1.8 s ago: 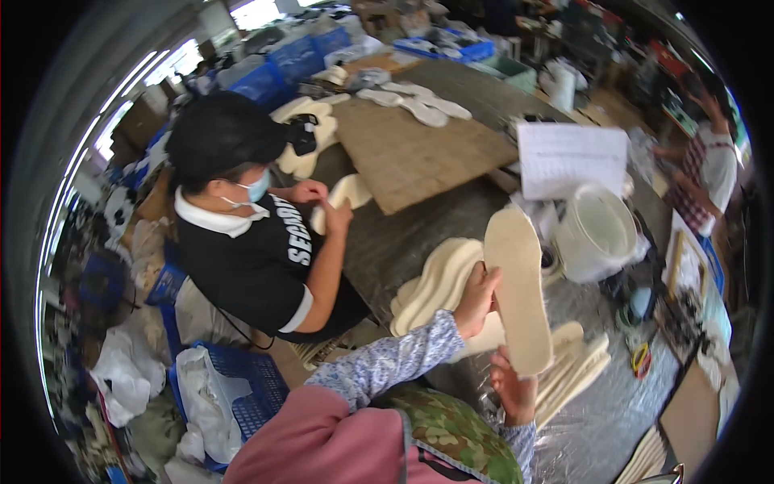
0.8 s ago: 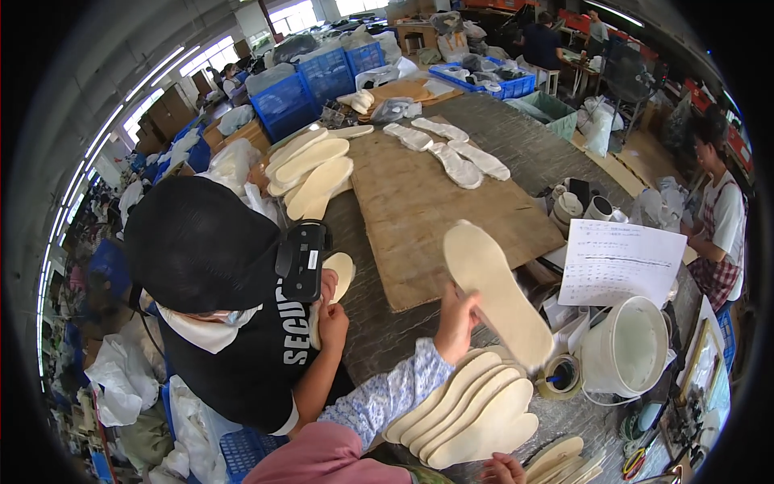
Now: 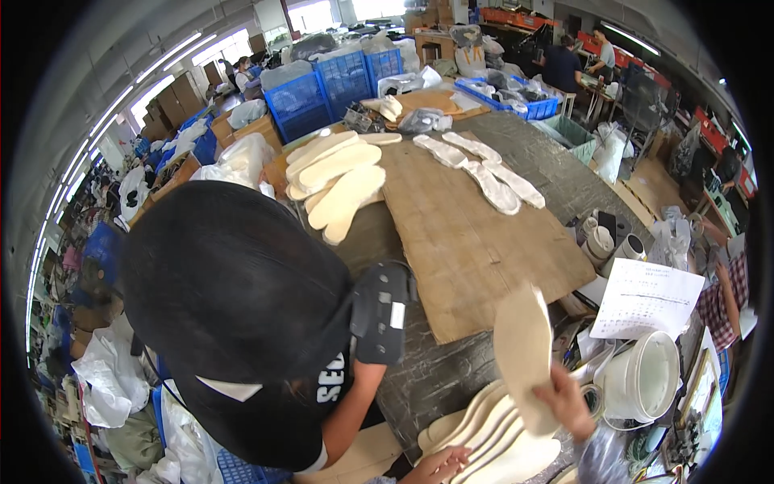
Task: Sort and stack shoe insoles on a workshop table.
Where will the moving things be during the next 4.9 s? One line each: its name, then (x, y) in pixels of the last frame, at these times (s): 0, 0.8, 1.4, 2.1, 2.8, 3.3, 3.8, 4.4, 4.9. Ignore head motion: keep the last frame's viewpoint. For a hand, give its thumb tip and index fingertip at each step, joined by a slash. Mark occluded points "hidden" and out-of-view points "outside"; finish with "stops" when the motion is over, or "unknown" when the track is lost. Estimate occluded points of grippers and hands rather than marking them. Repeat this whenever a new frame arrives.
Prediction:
left hand: (458, 466)/(467, 452) outside/(459, 480) outside outside outside outside outside outside outside
right hand: (534, 392)/(534, 372) (582, 301)/(579, 290) outside outside outside outside outside stops

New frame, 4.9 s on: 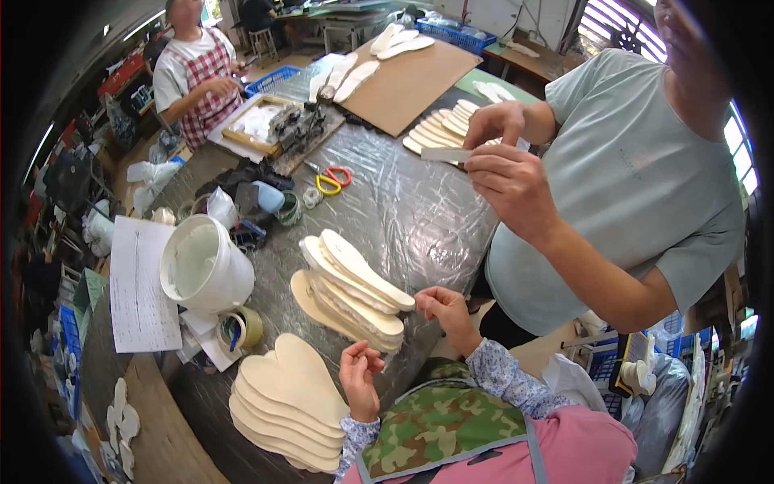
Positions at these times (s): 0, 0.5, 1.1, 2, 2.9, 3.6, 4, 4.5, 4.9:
left hand: (362, 357)/(362, 343) (358, 357)/(359, 344) (356, 348)/(340, 338) (357, 295)/(319, 285) (340, 327)/(318, 320) (342, 331)/(318, 313) (372, 343)/(370, 323) (424, 343)/(433, 331) (432, 340)/(437, 335)
right hand: (420, 296)/(415, 297) (430, 280)/(424, 279) (377, 280)/(383, 261) (356, 284)/(364, 251) (360, 296)/(363, 264) (354, 313)/(363, 268) (395, 280)/(398, 270) (412, 254)/(412, 250) (418, 258)/(419, 253)

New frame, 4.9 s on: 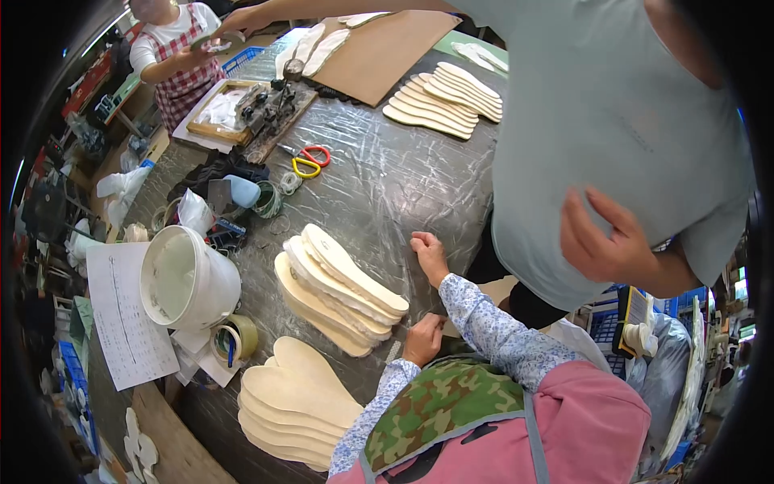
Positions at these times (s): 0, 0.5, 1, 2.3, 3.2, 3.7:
white fleece insole liner: (472, 57) (472, 57) (472, 57) (472, 57) (470, 58) (468, 34)
left hand: (437, 326)/(442, 321) (437, 325)/(440, 314) (432, 321)/(437, 317) (441, 265)/(443, 261) (422, 219)/(422, 222) (423, 188)/(428, 187)
right hand: (413, 239)/(413, 233) (422, 229)/(416, 228) (474, 206)/(476, 212) (496, 99)/(498, 99) (491, 74)/(494, 77) (475, 26)/(474, 27)

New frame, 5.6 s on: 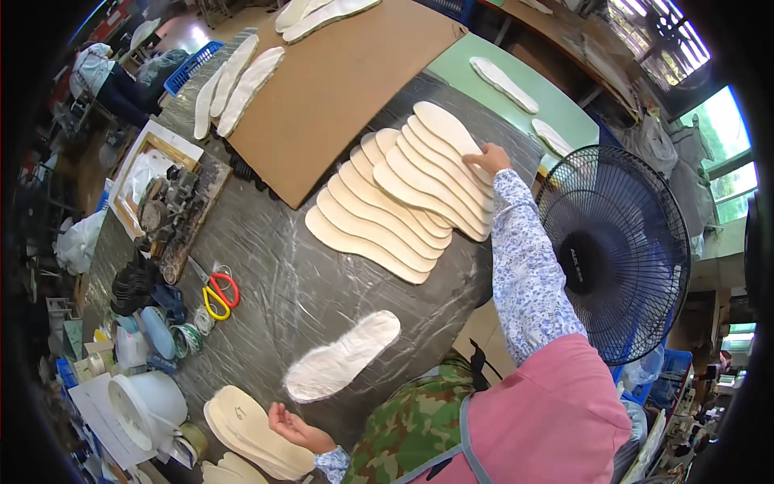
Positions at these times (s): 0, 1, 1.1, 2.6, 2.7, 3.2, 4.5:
flat beige insole: (452, 136) (460, 137) (460, 135) (344, 383) (336, 374) (333, 366) (334, 363)
left hand: (288, 417)/(273, 406) (351, 372)/(350, 355) (354, 370)/(352, 353) (305, 414)/(298, 405) (297, 407)/(292, 400) (298, 402)/(285, 389) (293, 410)/(280, 397)
right hand: (464, 161)/(478, 149) (464, 142)/(459, 142) (467, 140)/(461, 141) (399, 346)/(397, 344) (394, 334)/(393, 331) (399, 321)/(400, 321) (404, 324)/(402, 308)

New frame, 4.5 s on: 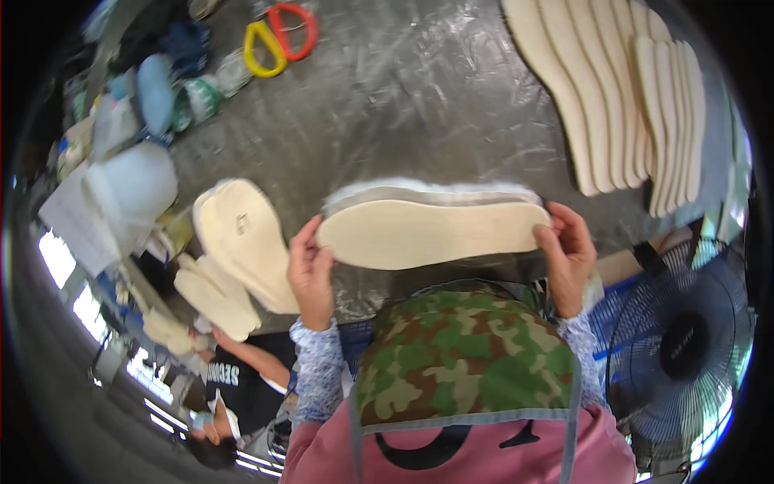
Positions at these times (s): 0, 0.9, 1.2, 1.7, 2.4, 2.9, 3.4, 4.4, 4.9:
white fleece insole liner: (432, 192) (432, 192) (432, 192) (432, 192) (432, 192) (432, 192) (432, 192) (432, 192) (394, 185)
flat beige insole: (433, 232) (430, 222) (429, 221) (431, 219) (434, 222) (436, 222) (435, 221) (433, 216) (431, 214)
left hand: (324, 248)/(312, 220) (339, 234)/(329, 210) (337, 234)/(328, 210) (339, 232)/(331, 210) (338, 235)/(330, 213) (335, 235)/(327, 210) (334, 235)/(326, 211) (335, 236)/(329, 212) (339, 234)/(333, 211)
right hand: (539, 229)/(549, 206) (550, 223)/(556, 215) (547, 223)/(552, 213) (547, 223)/(553, 212) (542, 221)/(548, 212) (538, 219)/(544, 210) (537, 217)/(542, 210) (535, 217)/(556, 192) (442, 253)/(402, 191)

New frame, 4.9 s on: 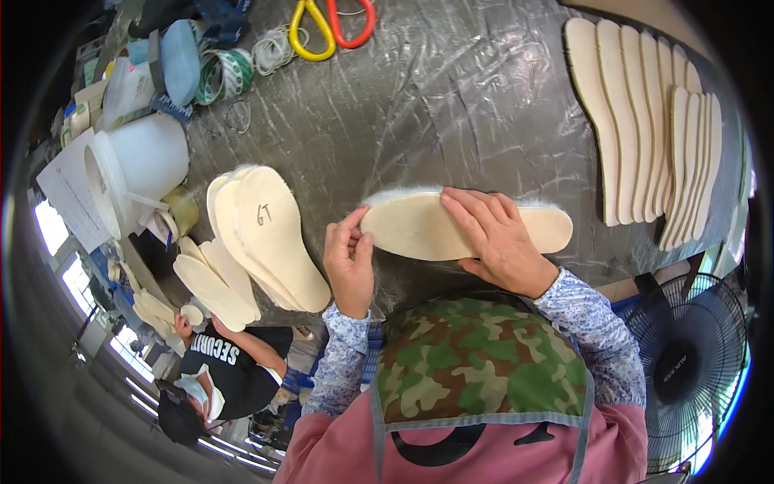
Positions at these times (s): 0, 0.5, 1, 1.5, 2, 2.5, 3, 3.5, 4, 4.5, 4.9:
white fleece insole liner: (429, 191) (421, 181) (417, 161) (418, 176) (420, 175) (418, 187) (418, 189) (420, 191) (409, 194) (407, 186) (380, 206)
flat beige insole: (466, 226) (457, 222) (438, 219) (418, 225) (418, 222) (416, 229) (417, 230) (421, 231) (421, 227) (420, 225) (390, 253)
left hand: (367, 235)/(364, 210) (368, 233)/(356, 209) (387, 229)/(374, 206) (390, 225)/(364, 202) (389, 225)/(365, 202) (377, 236)/(360, 213) (363, 217)/(367, 208) (374, 217)/(372, 215) (375, 226)/(361, 201) (380, 231)/(355, 198) (365, 260)/(366, 243)
right hand: (470, 265)/(445, 200) (476, 253)/(447, 198) (456, 260)/(419, 184) (437, 242)/(390, 184) (442, 247)/(393, 183) (432, 250)/(392, 194) (426, 252)/(392, 204) (430, 250)/(392, 209) (426, 249)/(382, 206) (430, 240)/(377, 187) (393, 282)/(344, 209)

